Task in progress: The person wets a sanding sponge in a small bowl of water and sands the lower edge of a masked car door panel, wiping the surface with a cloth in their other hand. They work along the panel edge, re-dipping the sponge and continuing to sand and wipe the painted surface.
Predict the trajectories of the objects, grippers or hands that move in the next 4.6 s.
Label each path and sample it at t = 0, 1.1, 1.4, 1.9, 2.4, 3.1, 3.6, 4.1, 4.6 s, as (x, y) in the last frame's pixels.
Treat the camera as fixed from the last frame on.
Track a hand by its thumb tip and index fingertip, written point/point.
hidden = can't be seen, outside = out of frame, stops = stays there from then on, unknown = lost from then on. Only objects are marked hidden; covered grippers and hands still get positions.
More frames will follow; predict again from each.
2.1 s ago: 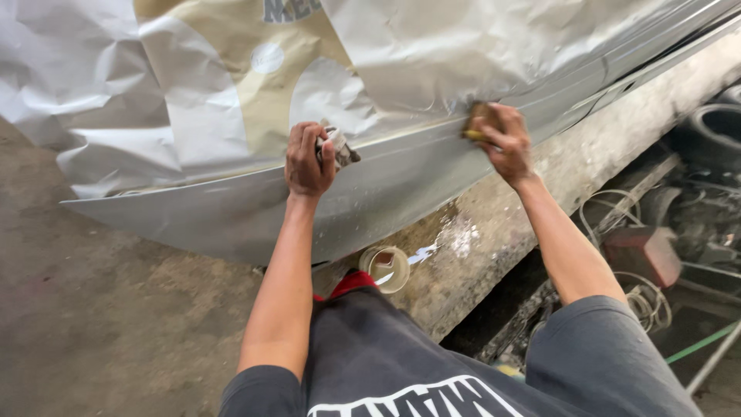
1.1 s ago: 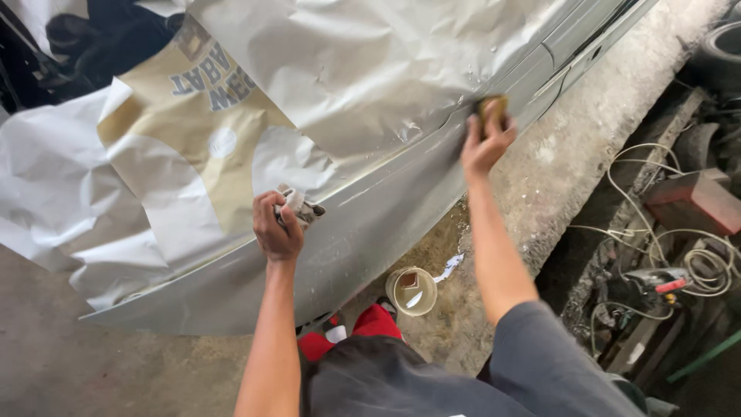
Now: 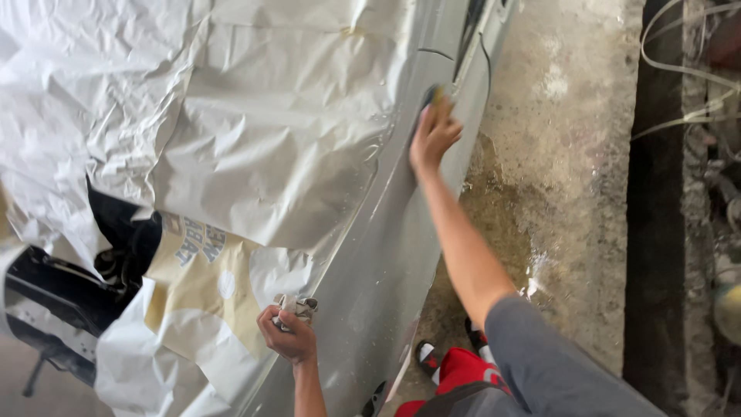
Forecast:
yellow sanding block with black sandpaper: (435, 103) (398, 161) (420, 123) (406, 157) (398, 175) (443, 254) (517, 328) (499, 296) (522, 278)
crumpled white cloth: (296, 310) (372, 184) (375, 190) (375, 187) (371, 183) (384, 187) (512, 306) (474, 316) (496, 287)
left hand: (282, 309)/(280, 311) (376, 182)/(367, 181) (372, 184)/(364, 182) (374, 184)/(365, 182) (375, 181)/(367, 181) (389, 181)/(378, 179) (528, 301)/(517, 299) (495, 311)/(490, 312) (498, 275)/(493, 265)
right hand: (425, 108)/(442, 111) (390, 150)/(413, 127) (407, 132)/(430, 118) (395, 164)/(411, 158) (387, 177)/(403, 156) (444, 266)/(441, 249) (523, 302)/(519, 296) (499, 279)/(496, 276) (537, 271)/(519, 258)

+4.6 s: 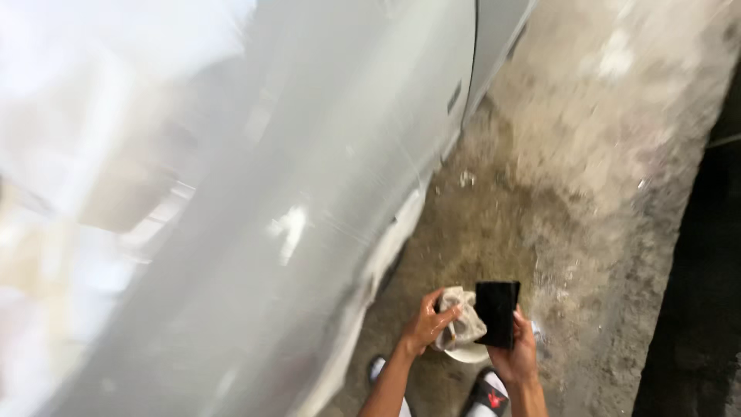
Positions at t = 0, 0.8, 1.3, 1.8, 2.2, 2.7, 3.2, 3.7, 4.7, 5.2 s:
yellow sanding block with black sandpaper: (497, 313) (354, 38) (331, 100) (342, 79) (337, 63) (373, 18) (330, 134) (365, 63) (325, 140) (353, 102)
crumpled white cloth: (460, 317) outside (287, 58) (154, 154) (186, 253) (178, 242) (199, 228) (205, 223) (201, 230) (199, 234)
left hand: (464, 302)/(463, 287) (335, 7)/outside (294, 74)/(281, 27) (141, 155)/(130, 151) (206, 270)/(182, 252) (196, 262)/(174, 239) (222, 247)/(193, 221) (223, 242)/(196, 212) (217, 252)/(189, 221) (211, 251)/(185, 225)
right hand: (518, 308)/(499, 284) (327, 57)/(343, 1) (306, 107)/(321, 56) (316, 111)/(343, 63) (311, 84)/(341, 41) (324, 75)/(351, 49) (302, 172)/(322, 129) (338, 88)/(371, 96) (307, 119)/(344, 95) (328, 107)/(371, 81)

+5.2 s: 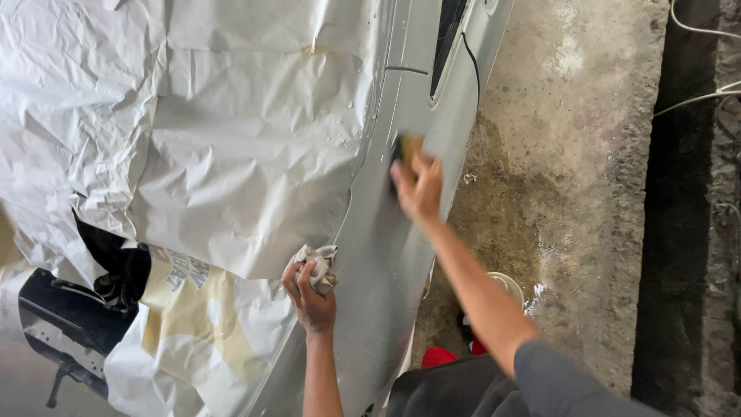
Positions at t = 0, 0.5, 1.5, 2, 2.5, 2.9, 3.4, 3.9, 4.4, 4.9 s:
yellow sanding block with black sandpaper: (405, 155) (426, 124) (442, 98) (438, 104) (414, 150) (380, 223) (353, 231) (341, 254) (329, 267) (329, 274)
crumpled white cloth: (316, 266) (318, 269) (318, 268) (316, 266) (320, 258) (283, 366) (291, 371) (290, 366) (292, 379) (297, 379)
left hand: (323, 277)/(310, 262) (332, 278)/(311, 266) (330, 279)/(311, 264) (324, 279)/(311, 262) (333, 273)/(318, 256) (290, 360)/(279, 368) (303, 363)/(285, 379) (296, 367)/(283, 372) (297, 380)/(287, 385) (311, 372)/(292, 389)
right hand: (392, 164)/(412, 138) (412, 139)/(428, 123) (425, 112)/(429, 108) (422, 126)/(439, 105) (410, 174)/(402, 164) (389, 229)/(366, 231) (368, 236)/(346, 248) (353, 261)/(333, 278) (345, 267)/(328, 281) (351, 276)/(331, 289)

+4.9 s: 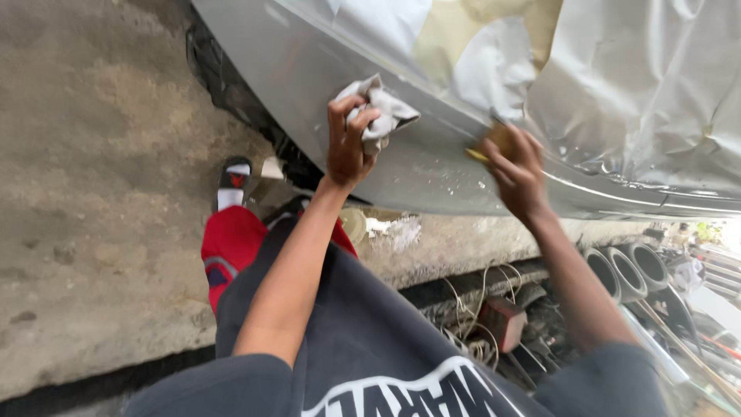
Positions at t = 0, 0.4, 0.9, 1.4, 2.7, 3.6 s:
yellow sanding block with black sandpaper: (493, 142) (530, 158) (513, 152) (514, 148) (466, 139) (511, 160)
crumpled white cloth: (377, 111) (375, 111) (372, 112) (371, 107) (368, 74) (385, 82)
left hand: (380, 126)/(374, 111) (381, 127)/(374, 110) (378, 131)/(375, 114) (379, 128)/(374, 108) (366, 84)/(363, 57) (369, 90)/(392, 69)
right hand: (482, 163)/(478, 146) (505, 162)/(500, 146) (501, 157)/(494, 144) (511, 161)/(510, 151) (467, 148)/(482, 140) (488, 142)/(501, 142)

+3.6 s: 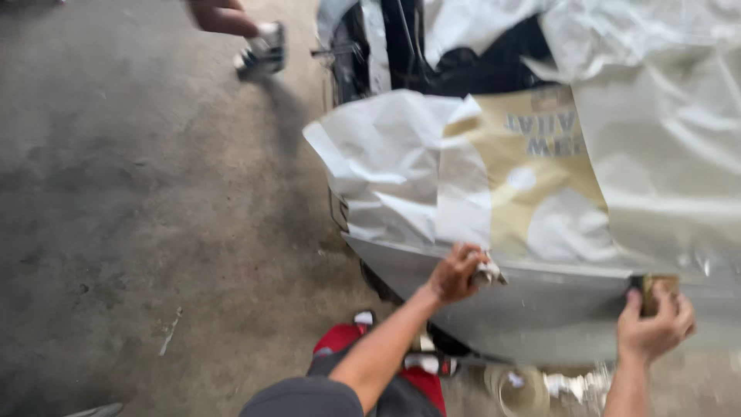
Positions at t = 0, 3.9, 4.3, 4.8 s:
yellow sanding block with black sandpaper: (653, 294) (536, 297) (514, 301) (516, 303)
crumpled white cloth: (486, 270) (482, 285) stops
left hand: (478, 278)/(487, 261) (484, 293)/(485, 275) (483, 291)/(488, 273) (480, 282)/(483, 266)
right hand: (614, 284)/(629, 279) (568, 319)/(564, 298) (528, 314)/(525, 308) (526, 321)/(518, 311)

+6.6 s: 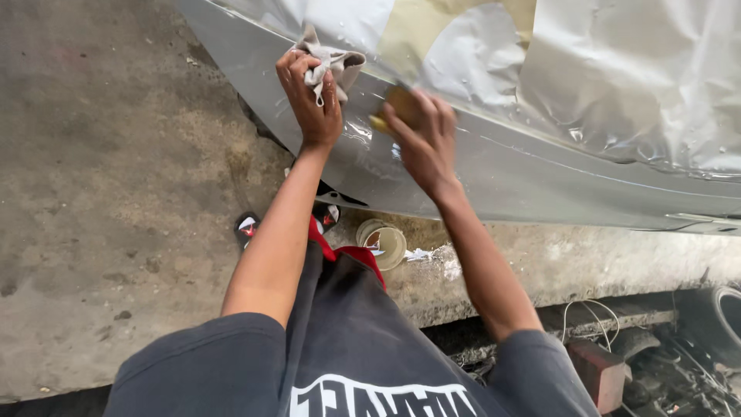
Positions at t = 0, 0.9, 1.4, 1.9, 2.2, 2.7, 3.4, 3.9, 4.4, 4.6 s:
yellow sanding block with black sandpaper: (397, 110) (522, 171) (546, 155) (567, 162) (546, 160) (412, 113) (519, 154) (449, 140) (370, 106) (459, 132)
crumpled white cloth: (331, 66) (332, 77) (335, 76) (337, 74) (339, 79) (337, 87) (329, 79) (316, 78) (296, 83) (307, 80)
left hand: (331, 70)/(318, 62) (336, 89)/(321, 77) (335, 87)/(320, 75) (341, 88)/(325, 73) (343, 87)/(328, 73) (335, 92)/(319, 79) (326, 90)/(315, 73) (301, 89)/(296, 69) (273, 92)/(277, 73) (288, 97)/(292, 77)
right hand: (413, 138)/(405, 123) (499, 171)/(492, 166) (525, 155)/(511, 138) (553, 176)/(549, 155) (540, 177)/(542, 153) (421, 139)/(432, 102) (491, 165)/(510, 125) (437, 157)/(450, 114) (366, 126)/(379, 69) (431, 151)/(468, 95)

